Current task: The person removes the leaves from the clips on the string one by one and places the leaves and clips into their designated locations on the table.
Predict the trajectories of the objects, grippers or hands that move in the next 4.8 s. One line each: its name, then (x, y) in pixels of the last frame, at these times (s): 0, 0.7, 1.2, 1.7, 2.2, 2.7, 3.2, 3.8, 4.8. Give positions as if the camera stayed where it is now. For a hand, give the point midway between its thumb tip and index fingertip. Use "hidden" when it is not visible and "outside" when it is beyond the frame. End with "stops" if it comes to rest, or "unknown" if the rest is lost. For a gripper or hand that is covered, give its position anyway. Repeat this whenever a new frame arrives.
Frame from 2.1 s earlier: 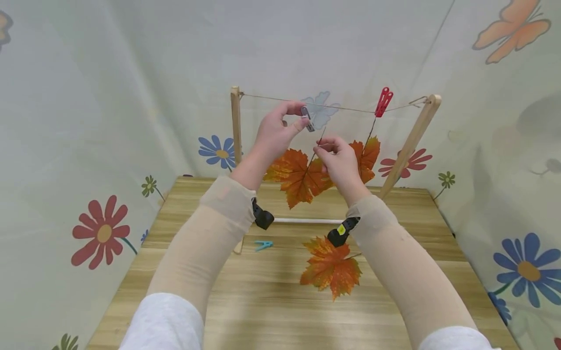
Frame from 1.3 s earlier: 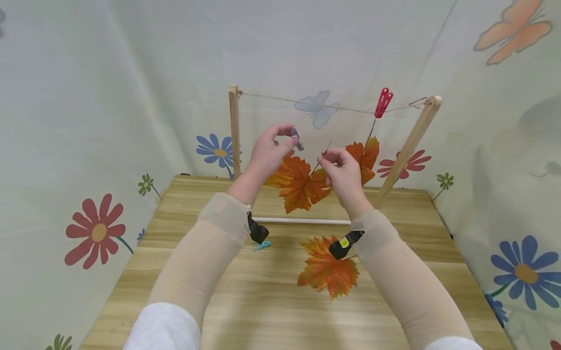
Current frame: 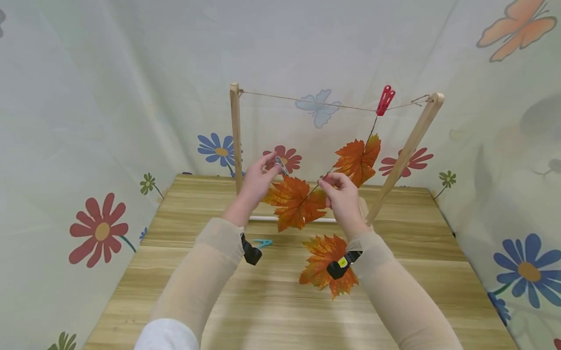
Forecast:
gray clothespin: (281, 165) (278, 180) (276, 191) (275, 203) (272, 211) (271, 217) (273, 224) (271, 238) (265, 251)
orange maple leaf: (296, 202) (302, 212) (310, 219) (317, 224) (322, 227) (327, 230) (331, 234) (334, 238) (337, 241)
left hand: (272, 159) (269, 175) (266, 183) (266, 198) (264, 203) (264, 210) (264, 220) (262, 232) (256, 243)
right hand: (313, 180) (321, 191) (331, 201) (339, 204) (345, 208) (350, 212) (354, 216) (356, 219) (362, 222)

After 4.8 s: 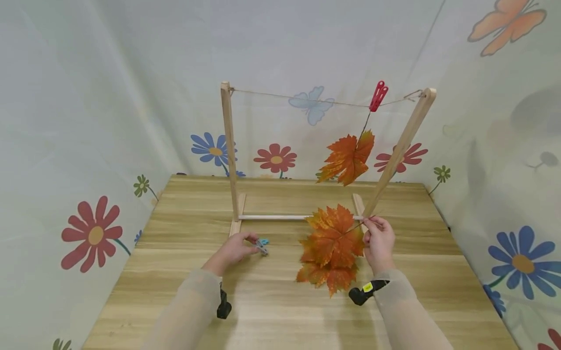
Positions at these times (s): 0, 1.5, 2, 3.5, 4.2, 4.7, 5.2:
orange maple leaf: (333, 238) (331, 257) (330, 258) stops
left hand: (252, 243) (246, 251) (246, 251) (248, 234) (256, 215) (258, 206) (261, 197)
right hand: (358, 219) (354, 239) (354, 243) (358, 241) (363, 228) (364, 218) (366, 206)

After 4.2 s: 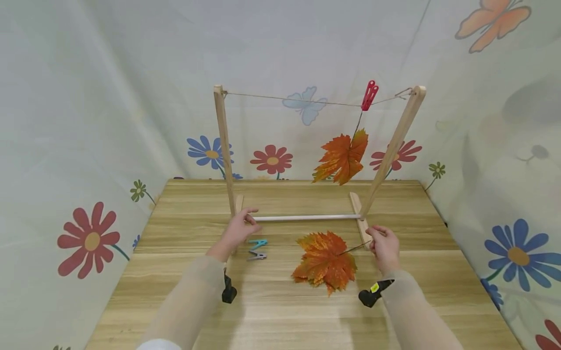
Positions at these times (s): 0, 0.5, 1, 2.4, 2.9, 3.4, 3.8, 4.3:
left hand: (253, 216) (255, 207) (257, 198) (266, 176) (269, 169) (274, 157) (282, 150) (290, 139)
right hand: (360, 226) (361, 216) (362, 205) (363, 183) (364, 175) (363, 162) (363, 154) (362, 139)

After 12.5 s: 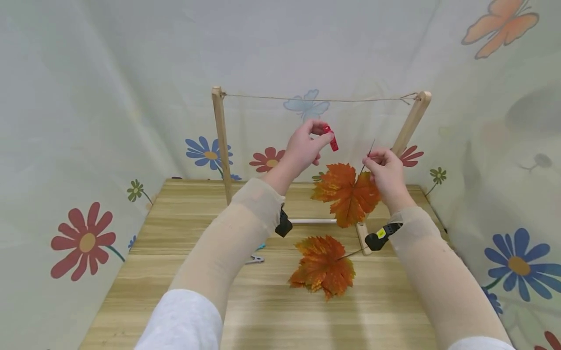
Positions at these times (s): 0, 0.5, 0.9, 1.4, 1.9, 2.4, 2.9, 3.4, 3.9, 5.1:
red clothespin: (331, 139) (321, 151) (315, 161) (304, 173) (294, 187) (290, 191) (284, 199) (277, 210) (270, 224) (261, 250)
orange maple leaf: (348, 193) (346, 202) (346, 207) (344, 214) (342, 219) (341, 221) (338, 228) (333, 233) (328, 239) (326, 248)
left hand: (321, 130) (313, 144) (307, 155) (295, 165) (286, 181) (279, 187) (273, 195) (268, 207) (261, 221) (251, 246)
right hand: (354, 157) (355, 164) (353, 171) (351, 179) (349, 187) (350, 191) (351, 196) (351, 203) (348, 211) (344, 222)

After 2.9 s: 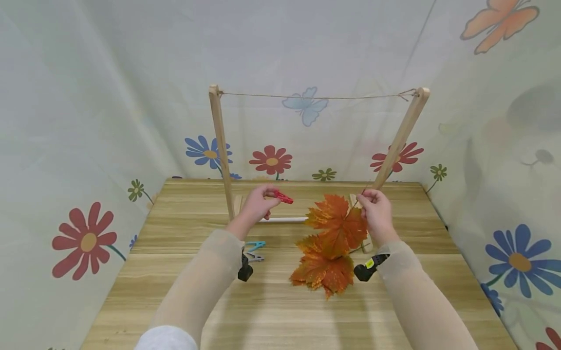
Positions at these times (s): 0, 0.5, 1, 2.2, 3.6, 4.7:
red clothespin: (283, 197) (277, 208) (270, 222) (261, 249) (256, 266) (257, 268)
orange maple leaf: (337, 226) (332, 231) (327, 237) (325, 246) (326, 248) (326, 253)
left hand: (273, 194) (268, 205) (261, 220) (251, 244) (245, 263) (246, 265)
right hand: (350, 193) (350, 201) (347, 209) (344, 220) (344, 220) (343, 225)

